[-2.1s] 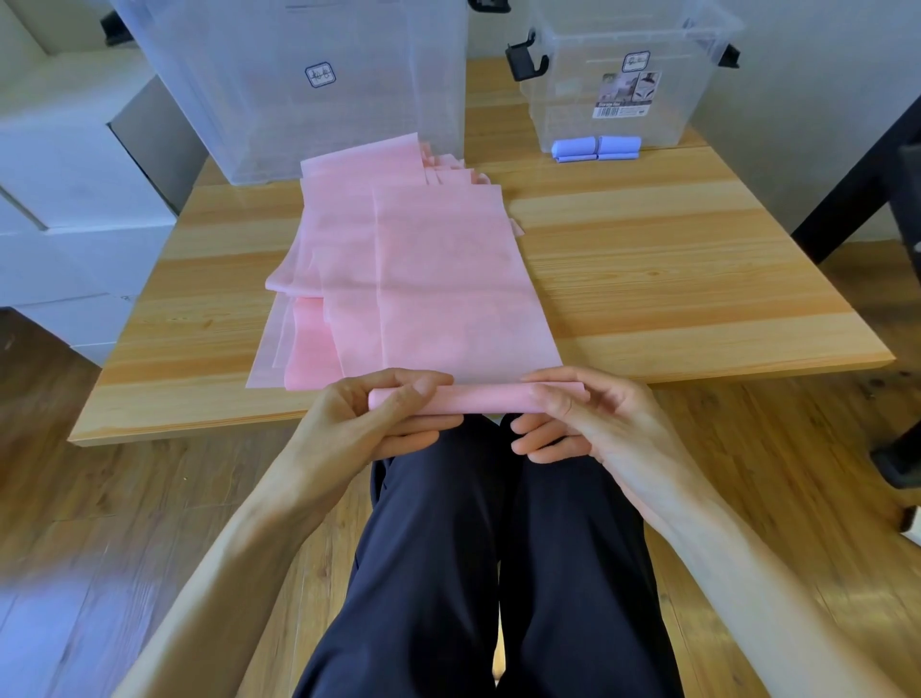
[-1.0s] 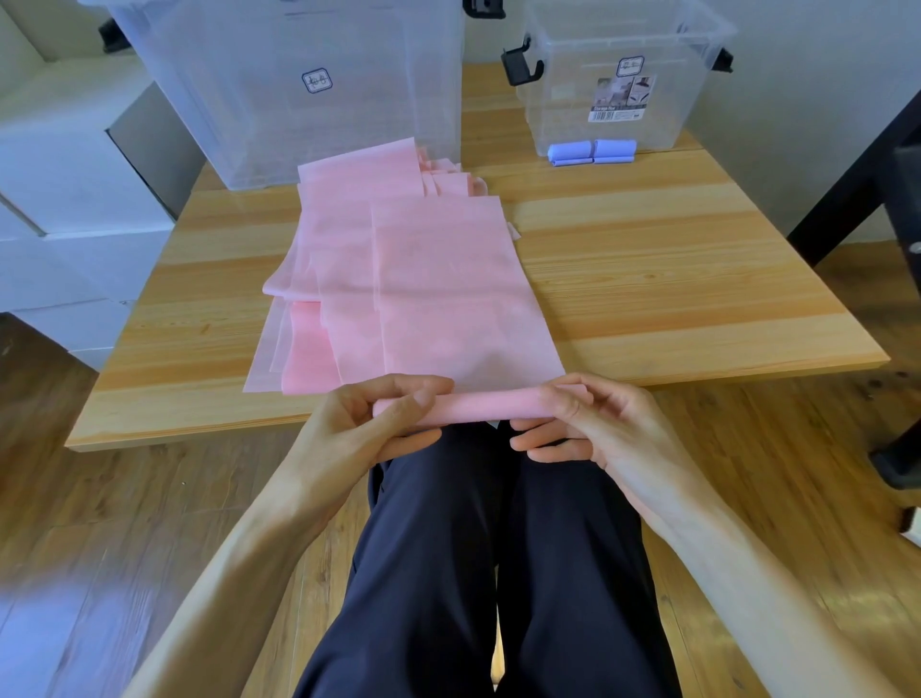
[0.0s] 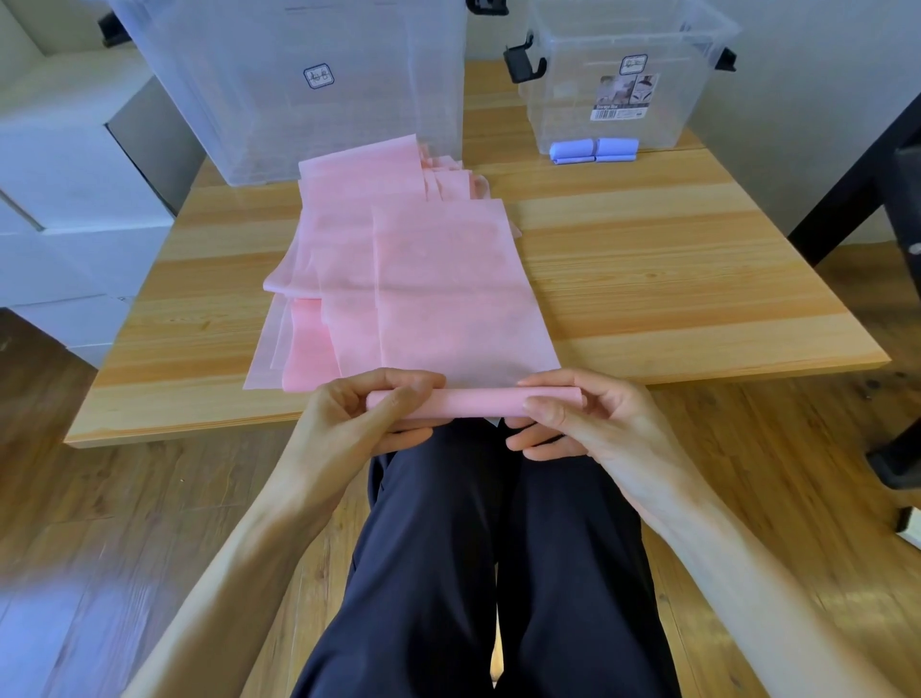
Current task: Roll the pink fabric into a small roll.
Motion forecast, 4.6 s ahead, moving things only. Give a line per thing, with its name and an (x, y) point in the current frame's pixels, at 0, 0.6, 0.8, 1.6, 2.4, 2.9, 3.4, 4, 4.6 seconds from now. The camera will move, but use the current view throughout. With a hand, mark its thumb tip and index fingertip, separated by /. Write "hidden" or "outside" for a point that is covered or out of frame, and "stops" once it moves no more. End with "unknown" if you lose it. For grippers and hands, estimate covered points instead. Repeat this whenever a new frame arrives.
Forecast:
pink fabric strip, rolled: (473, 396) (472, 381) (476, 380) (473, 361) (471, 344) (462, 342) (464, 338) stops
left hand: (424, 386)/(446, 382) (421, 374)/(442, 368) (428, 375)/(447, 370) (426, 347)/(449, 347) (422, 340)/(442, 333) (415, 340)/(434, 332) (420, 345)/(437, 336) (421, 327)/(445, 334) (416, 319)/(439, 332)
right hand: (528, 401)/(514, 384) (532, 385)/(519, 367) (536, 373)/(519, 376) (532, 348)/(512, 335) (521, 332)/(510, 339) (509, 335)/(494, 326) (512, 322)/(499, 335) (512, 337)/(499, 334) (515, 344)/(504, 327)

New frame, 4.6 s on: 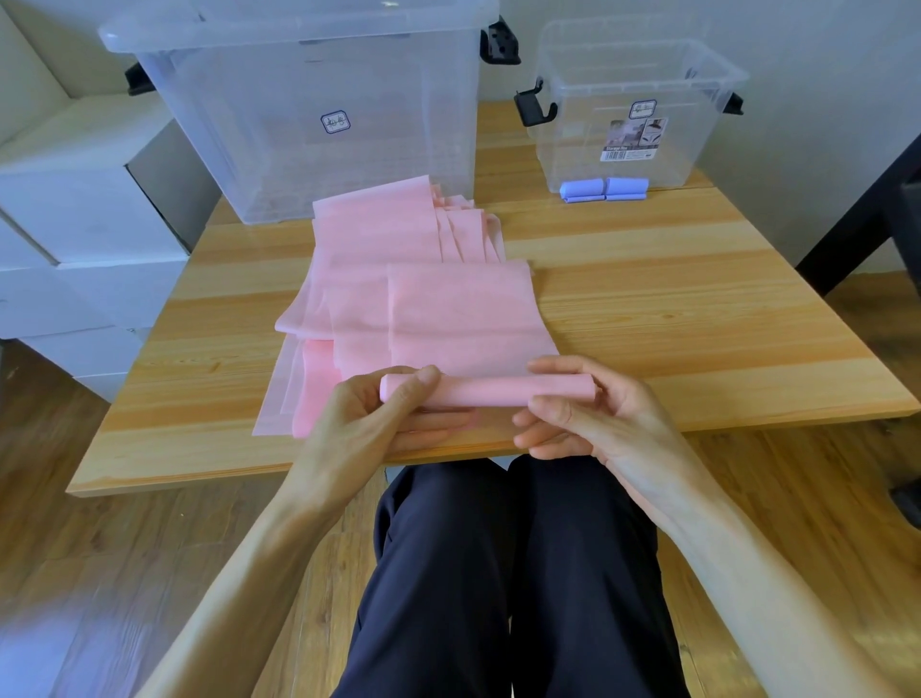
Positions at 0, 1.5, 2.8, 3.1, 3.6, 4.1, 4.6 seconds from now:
pink fabric strip, rolled: (486, 387) (494, 396) (501, 414) (502, 417) (504, 423) stops
left hand: (433, 370)/(455, 380) (446, 390)/(463, 396) (448, 413)/(477, 401) (465, 419)/(479, 405) (449, 407)/(479, 409) (451, 406)/(477, 409) (455, 414)/(477, 412)
right hand: (535, 396)/(522, 375) (546, 390)/(531, 394) (558, 407)/(533, 408) (557, 405)/(538, 372) (556, 414)/(533, 408) (557, 421)/(533, 417) (562, 412)/(541, 419)

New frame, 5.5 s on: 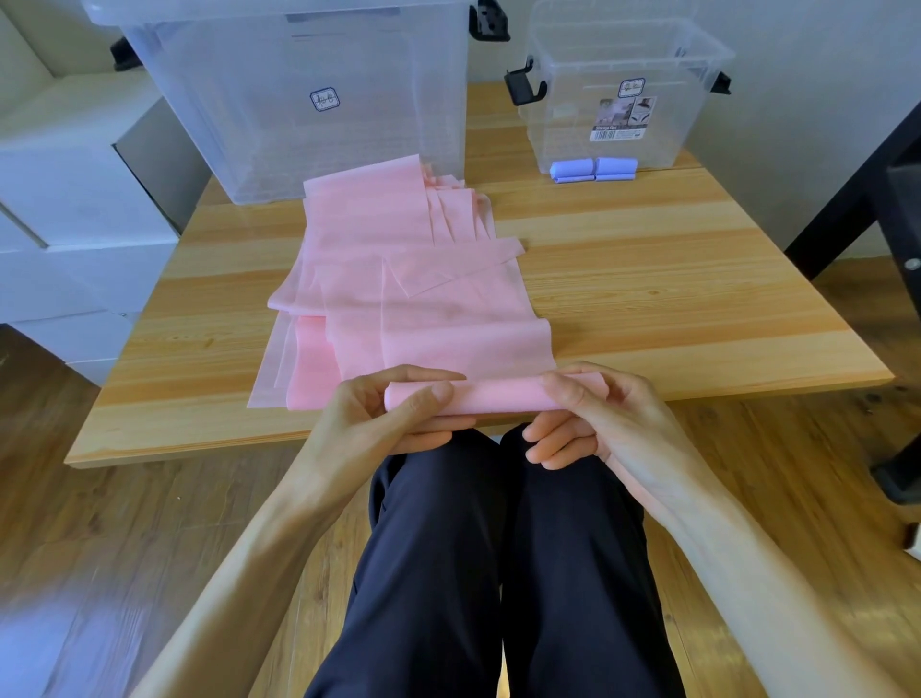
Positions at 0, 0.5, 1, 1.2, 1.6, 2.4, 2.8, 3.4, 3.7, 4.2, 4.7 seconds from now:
pink fabric strip, rolled: (494, 390) (492, 401) (494, 409) (500, 414) (506, 407) (516, 413) (517, 415) (515, 418) (513, 418) (505, 424) (502, 432)
left hand: (444, 386)/(463, 379) (441, 392)/(464, 388) (440, 403)/(460, 401) (445, 404)/(468, 402) (445, 397)/(472, 409) (457, 410)/(479, 403) (460, 416)/(481, 401) (464, 408)/(481, 405) (466, 409)/(480, 403) (458, 413)/(472, 411) (458, 420)/(474, 412)
right hand: (547, 379)/(526, 381) (543, 393)/(522, 394) (549, 406)/(527, 406) (553, 410)/(534, 413) (550, 428)/(533, 400) (560, 422)/(541, 416) (559, 426)/(540, 416) (557, 435)/(544, 418) (557, 425)/(544, 418) (565, 354)/(560, 342) (481, 347)/(486, 336)

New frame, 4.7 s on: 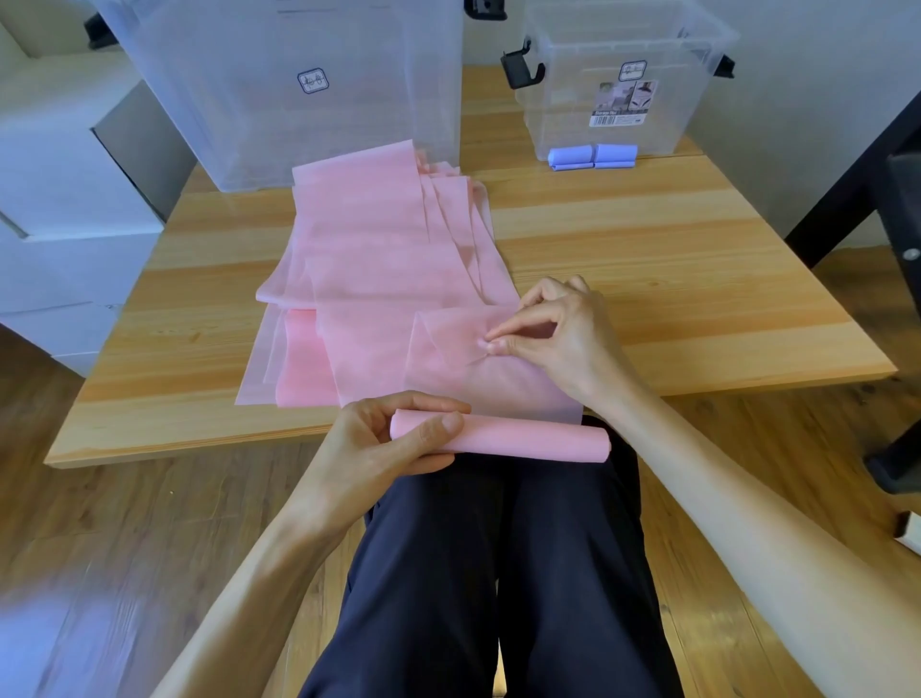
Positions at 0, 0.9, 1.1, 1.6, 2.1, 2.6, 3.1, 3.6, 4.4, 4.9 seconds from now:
pink fabric strip, rolled: (499, 429) (490, 405) (491, 406) (488, 395) (492, 399) (494, 394) stops
left hand: (453, 418)/(470, 409) (446, 392)/(459, 390) (448, 390)/(459, 388) (443, 386)/(460, 385) (441, 385)/(460, 381) (438, 383)/(459, 376) (435, 368)/(459, 369) (442, 366)/(465, 364) (451, 372)/(469, 370) (451, 372)/(469, 366)
right hand: (477, 341)/(483, 330) (429, 241)/(440, 243) (436, 250)/(449, 247) (606, 395)/(577, 379) (567, 411)/(547, 383) (565, 388)/(540, 377) (551, 396)/(536, 385) (554, 392)/(531, 376) (562, 376)/(536, 373) (558, 382)/(533, 380)

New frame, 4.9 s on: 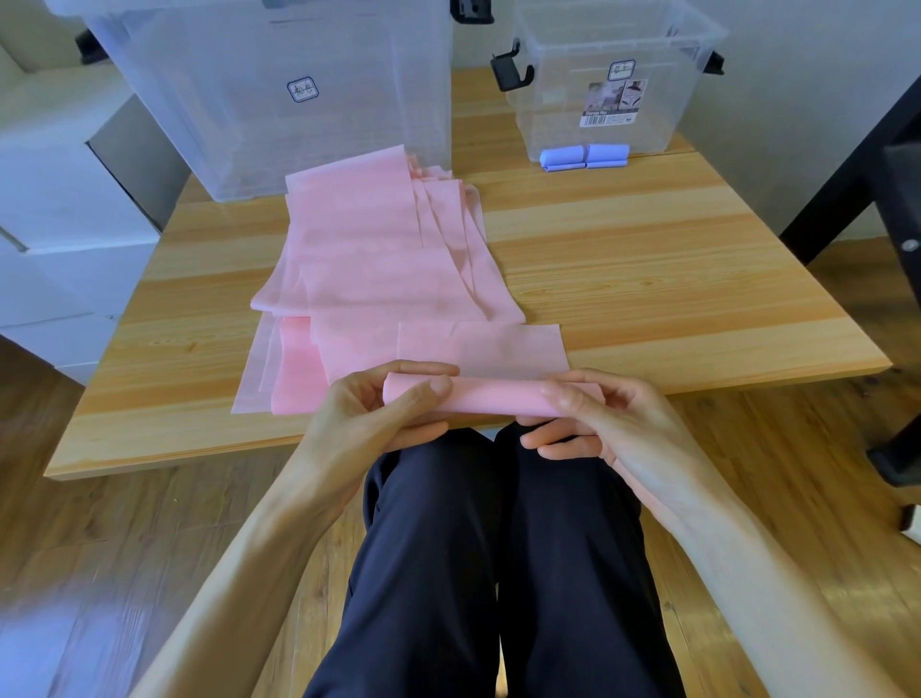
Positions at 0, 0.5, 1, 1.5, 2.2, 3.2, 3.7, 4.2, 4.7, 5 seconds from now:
pink fabric strip, rolled: (492, 394) (487, 397) (491, 398) (491, 399) (491, 396) (575, 236) (590, 184) stops
left hand: (442, 377)/(461, 370) (438, 381)/(456, 372) (440, 386)/(458, 377) (444, 390)/(459, 378) (440, 389)/(454, 371) (540, 243)/(538, 222) (560, 183)/(556, 171) (548, 182)/(547, 166) (541, 187)/(542, 166) (539, 191)/(535, 159)
right hand: (548, 384)/(525, 383) (543, 390)/(523, 383) (543, 389)/(523, 386) (541, 394)/(527, 379) (544, 388)/(534, 376) (615, 227)/(627, 218) (623, 175)/(631, 168) (614, 152)/(622, 164) (623, 189)/(639, 161) (626, 183)/(647, 151)

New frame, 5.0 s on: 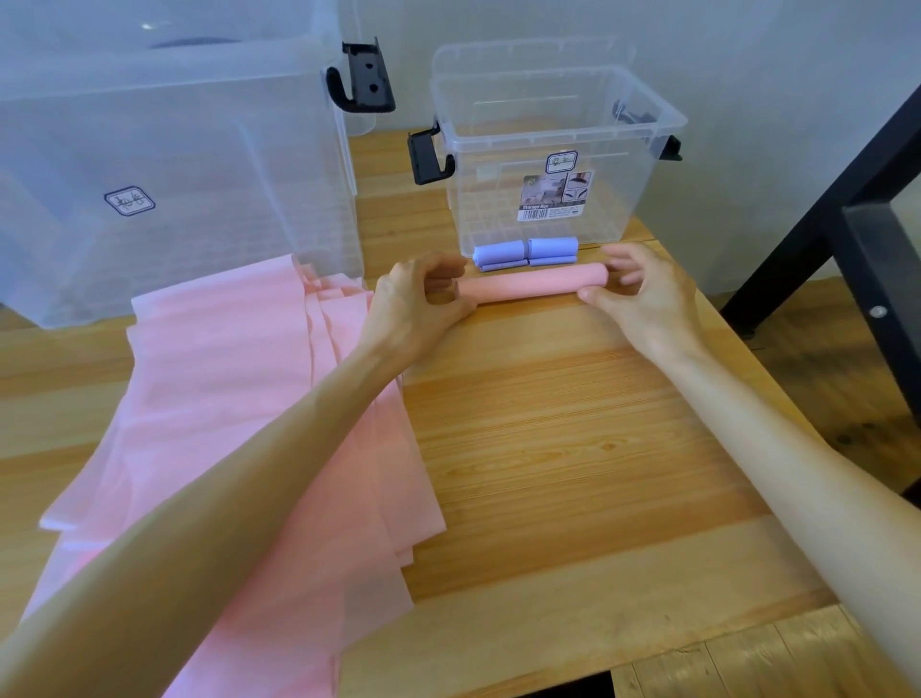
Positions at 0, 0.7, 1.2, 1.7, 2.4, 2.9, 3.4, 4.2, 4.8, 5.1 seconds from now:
pink fabric strip, flat: (237, 422) (237, 422) (237, 422) (245, 497) (219, 556) (287, 488) (275, 495) (292, 449) (268, 451) (268, 451)
left hand: (471, 303)/(464, 263) (337, 396)/(345, 355) (139, 607)/(155, 566) outside outside (161, 446)/(152, 429) (135, 366)/(144, 373) (205, 360)/(193, 313) (157, 373)/(157, 329) (132, 466)/(142, 426)
right hand: (576, 289)/(599, 249) (542, 352)/(539, 335) (378, 519)/(367, 516) (327, 658)/(336, 635) outside/(290, 697) (294, 426)/(303, 403) (298, 336)/(294, 344) (315, 315)/(295, 300) (335, 335)/(321, 323) (343, 446)/(331, 438)

